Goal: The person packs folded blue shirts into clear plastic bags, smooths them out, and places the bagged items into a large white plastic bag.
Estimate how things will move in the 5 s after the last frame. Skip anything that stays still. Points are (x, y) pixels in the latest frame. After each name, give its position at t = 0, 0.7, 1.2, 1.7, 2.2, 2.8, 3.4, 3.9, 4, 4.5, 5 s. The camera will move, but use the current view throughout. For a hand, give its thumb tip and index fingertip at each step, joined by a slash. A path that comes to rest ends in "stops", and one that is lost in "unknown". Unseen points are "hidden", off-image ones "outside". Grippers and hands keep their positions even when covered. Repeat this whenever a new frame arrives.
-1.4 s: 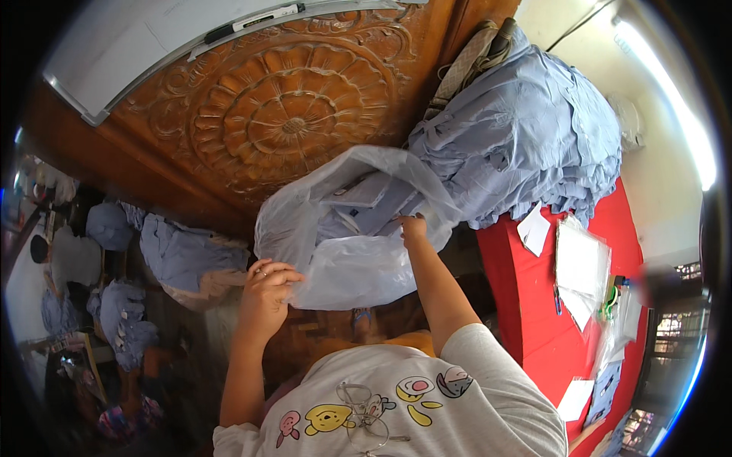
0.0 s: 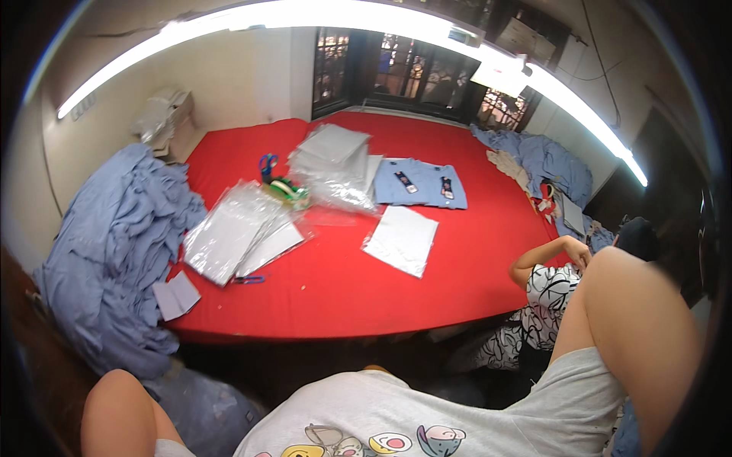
clear plastic bag: (401, 240) (402, 242) (361, 279) (361, 278) (347, 286) (358, 308) (355, 302) (349, 297) (350, 296) (354, 290) (349, 296)
white cardboard insert: (403, 239) (404, 238) (363, 269) (357, 265) (340, 275) (352, 302) (349, 295) hidden hidden hidden (340, 287)
right hand: outside (394, 268)/(409, 247) (357, 315)/(353, 311) (404, 321)/(401, 320) (396, 305)/(405, 297) (413, 290)/(415, 288) (410, 292)/(408, 289) (424, 303)/(422, 296) (425, 293)/(420, 281) (421, 312)/(415, 306) (404, 291)/(399, 289)

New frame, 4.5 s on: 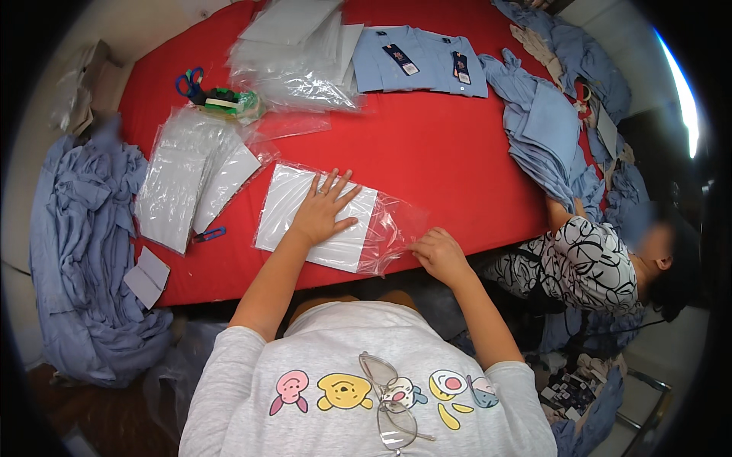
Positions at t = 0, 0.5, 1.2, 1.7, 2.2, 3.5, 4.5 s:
clear plastic bag: (334, 224) (327, 223) (322, 228) (324, 231) (326, 232) (310, 242) (170, 148)
white cardboard insert: hidden (315, 220) (314, 227) (341, 233) (481, 165) (422, 165) (422, 165)
right hand: (420, 252)/(412, 244) (400, 211)/(394, 207) (356, 232)/(367, 237) (397, 232)/(398, 233) (512, 207)/(504, 203) (344, 265)/(353, 224) (233, 144)/(234, 131)

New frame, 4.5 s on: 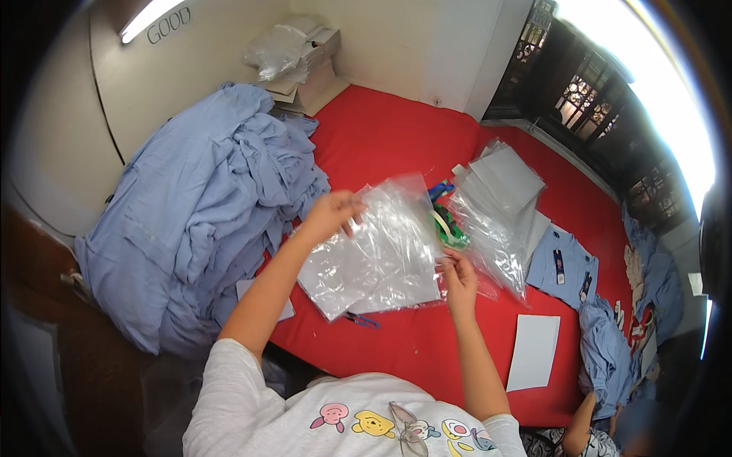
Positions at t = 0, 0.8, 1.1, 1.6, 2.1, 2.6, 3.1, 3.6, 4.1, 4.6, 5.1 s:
clear plastic bag: (395, 234) (349, 143) (360, 147) stops
clear plastic bag: (349, 268) (349, 268) (362, 286) (404, 345) (435, 367) (417, 369) (412, 361) (412, 359) (420, 361) (411, 355) (413, 358)
white cardboard insert: (343, 274) (343, 274) (348, 288) (392, 344) (426, 368) (407, 367) (405, 357) (406, 354) (407, 354) (404, 352) (424, 361)
left hand: (365, 207)/(367, 209) (339, 137)/(331, 115) (358, 184)/(355, 168) (391, 317)/(392, 306) (430, 340)/(432, 322) (439, 382)/(452, 353) (429, 384)/(453, 355) (431, 380)/(452, 349) (435, 376)/(454, 342) (382, 349)/(368, 325) (379, 353)/(367, 328)
right hand: (437, 268)/(440, 255) (387, 276)/(392, 272) (399, 307)/(405, 306) (493, 365)/(515, 357) (490, 364)/(499, 351) (468, 354)/(467, 343) (467, 361)/(466, 355) (480, 379)/(479, 368) (477, 399)/(474, 395) (450, 371)/(445, 363) (451, 367)/(454, 369)

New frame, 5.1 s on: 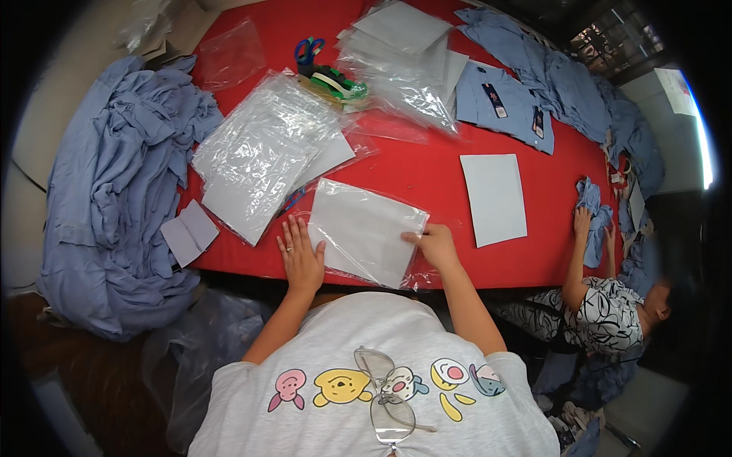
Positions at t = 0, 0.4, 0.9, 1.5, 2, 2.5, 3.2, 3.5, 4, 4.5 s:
clear plastic bag: (360, 236) (366, 232) (369, 240) (369, 238) (367, 237) (360, 242) (232, 65) (237, 56) (231, 54) (231, 54)
white cardboard insert: (366, 233) (529, 199) (504, 193) stops
clear plastic bag: (256, 183) (256, 183) (256, 183) (256, 183) (256, 183) (256, 183) (256, 183) (256, 183) (279, 176) (362, 238)
white cardboard insert: (249, 192) (249, 192) (249, 192) (249, 192) (249, 192) (249, 192) (249, 192) (249, 192) (268, 184) (349, 237)
small stack of clear bags with white inserts: hidden hidden hidden hidden hidden hidden (248, 171) (248, 171) (261, 167) (294, 212)
left hand: (322, 242)/(299, 219) (319, 244)/(293, 221) (393, 255)/(392, 223) (401, 260)/(409, 232) (399, 257)/(404, 233) (364, 229)/(365, 188) (218, 65)/(216, 69) (217, 55)/(202, 47) (244, 92)/(242, 80) (364, 262)/(376, 229)
right hand: (404, 233)/(410, 235) (550, 233)/(546, 232) (451, 264)/(453, 266) (410, 274)/(420, 251) (398, 260)/(413, 220) (423, 219)/(434, 201) (390, 148)/(390, 140) (329, 182)/(333, 168) (336, 147)/(347, 162) (433, 261)/(445, 240)

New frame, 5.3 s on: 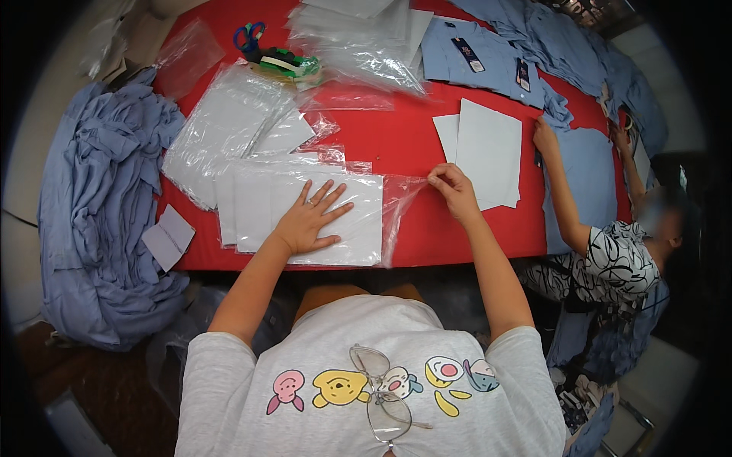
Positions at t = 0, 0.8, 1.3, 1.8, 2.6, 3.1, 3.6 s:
clear plastic bag: (343, 219) (345, 221) (348, 219) (345, 216) (353, 213) (355, 210) (332, 210)
white cardboard insert: (327, 219) (327, 219) (327, 218) (325, 216) (502, 169) (488, 148) (488, 148)
right hand: (431, 182)/(432, 180) (436, 232)/(433, 233) (423, 259)/(418, 258) (401, 191)/(394, 189) (532, 207)/(528, 217) (414, 225)/(427, 223) (386, 234)/(391, 221)

